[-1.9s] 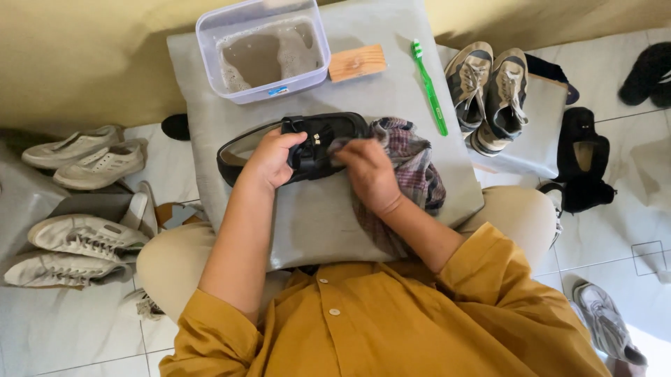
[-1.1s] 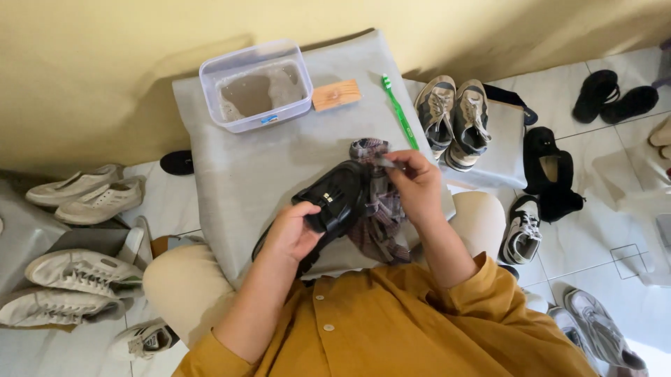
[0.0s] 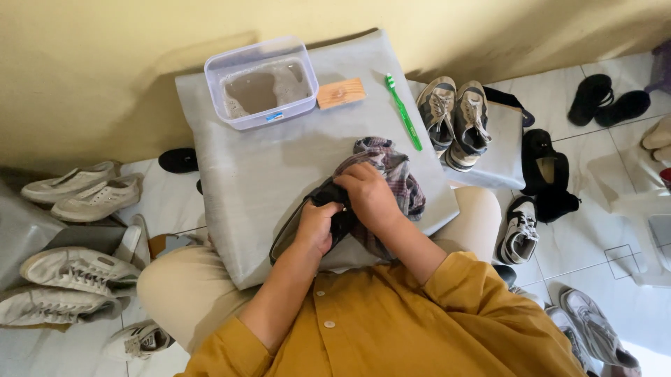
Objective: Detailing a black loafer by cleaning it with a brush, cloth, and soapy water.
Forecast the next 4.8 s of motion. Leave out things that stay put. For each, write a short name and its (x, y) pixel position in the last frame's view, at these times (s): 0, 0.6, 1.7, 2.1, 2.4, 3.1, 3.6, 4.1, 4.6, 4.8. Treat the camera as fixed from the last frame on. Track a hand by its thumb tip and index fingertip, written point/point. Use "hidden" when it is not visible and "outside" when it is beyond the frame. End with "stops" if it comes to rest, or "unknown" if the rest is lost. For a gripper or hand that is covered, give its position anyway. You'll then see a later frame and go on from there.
left hand: (344, 203)/(339, 194) (346, 205)/(340, 193) (324, 181)/(337, 181) (320, 183)/(334, 183) (319, 183)/(334, 184) (314, 182)/(331, 180) (313, 180)/(334, 178) stops
right hand: (345, 178)/(335, 182) (346, 187)/(328, 168) (362, 178)/(334, 155) (358, 188)/(334, 159) (370, 180)/(348, 153) (359, 197)/(339, 167) (359, 194)/(334, 164) (355, 177)/(335, 149) (358, 188)/(336, 150) (355, 192)/(327, 158)

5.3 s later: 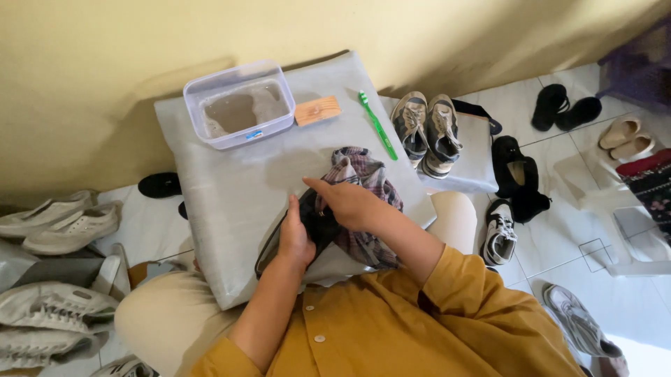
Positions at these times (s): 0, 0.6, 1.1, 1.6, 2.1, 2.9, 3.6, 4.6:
plaid cloth: (367, 199) (366, 195) (366, 192) (367, 205) (365, 208) (361, 202) (362, 213) (362, 207)
right hand: (340, 199)/(307, 172) (339, 198)/(312, 164) (337, 195)/(314, 159) (342, 180)/(331, 170) (333, 172)/(329, 168) (339, 196)/(336, 193) (311, 183)/(312, 182) (353, 193)/(342, 174)

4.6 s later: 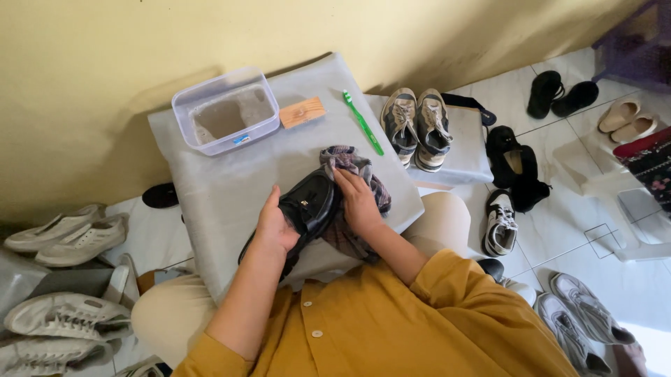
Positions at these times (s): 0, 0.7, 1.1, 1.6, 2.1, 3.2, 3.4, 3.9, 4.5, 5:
black loafer: (294, 222) (281, 210) (279, 206) (283, 208) stops
plaid cloth: (354, 199) (344, 200) (339, 202) (350, 188) (353, 191) (356, 191) (353, 190) (347, 192) (349, 192) (350, 198)
left hand: (274, 183)/(303, 189) (229, 192)/(258, 187) (258, 183)/(271, 187) (263, 183)/(284, 184) (260, 184)/(283, 183) (282, 194)/(275, 190) (280, 194)/(275, 191) (280, 193)/(274, 190) (279, 192)/(277, 191) (285, 190)/(281, 189)
right hand: (345, 186)/(333, 168) (349, 188)/(338, 177) (349, 181)/(340, 174) (302, 203)/(296, 192) (299, 192)/(298, 170) (298, 192)/(293, 185) (304, 201)/(294, 192) (315, 236)/(301, 227) (311, 230)/(296, 219) (329, 248)/(315, 240)

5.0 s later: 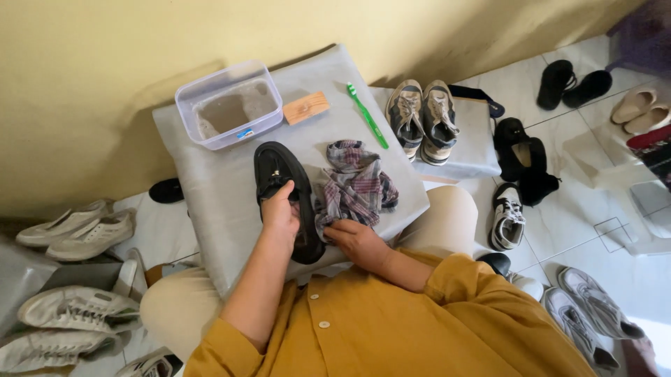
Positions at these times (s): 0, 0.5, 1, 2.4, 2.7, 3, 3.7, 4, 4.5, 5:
black loafer: (288, 203) (300, 202) (302, 204) (322, 204) (320, 204) (316, 204) (314, 205) (320, 208) (323, 205) (320, 201)
plaid cloth: (354, 186) (359, 180) (369, 198) (371, 194) (367, 188) (365, 181) (366, 188) (368, 204) (377, 188) (371, 184)
left hand: (290, 181)/(286, 180) (318, 204)/(292, 186) (300, 233)/(279, 195) (327, 225)/(308, 195) (325, 225)/(306, 194) (321, 221)/(300, 192) (321, 221)/(297, 195) (325, 224)/(305, 199) (336, 225)/(313, 194) (330, 221)/(304, 190)
right hand: (335, 236)/(321, 228) (341, 225)/(335, 212) (386, 173)/(388, 158) (339, 164)/(339, 159) (341, 188)/(341, 184) (337, 220)/(336, 215) (354, 234)/(347, 228) (348, 155)/(348, 136) (312, 141)/(308, 135) (320, 150)/(316, 143)

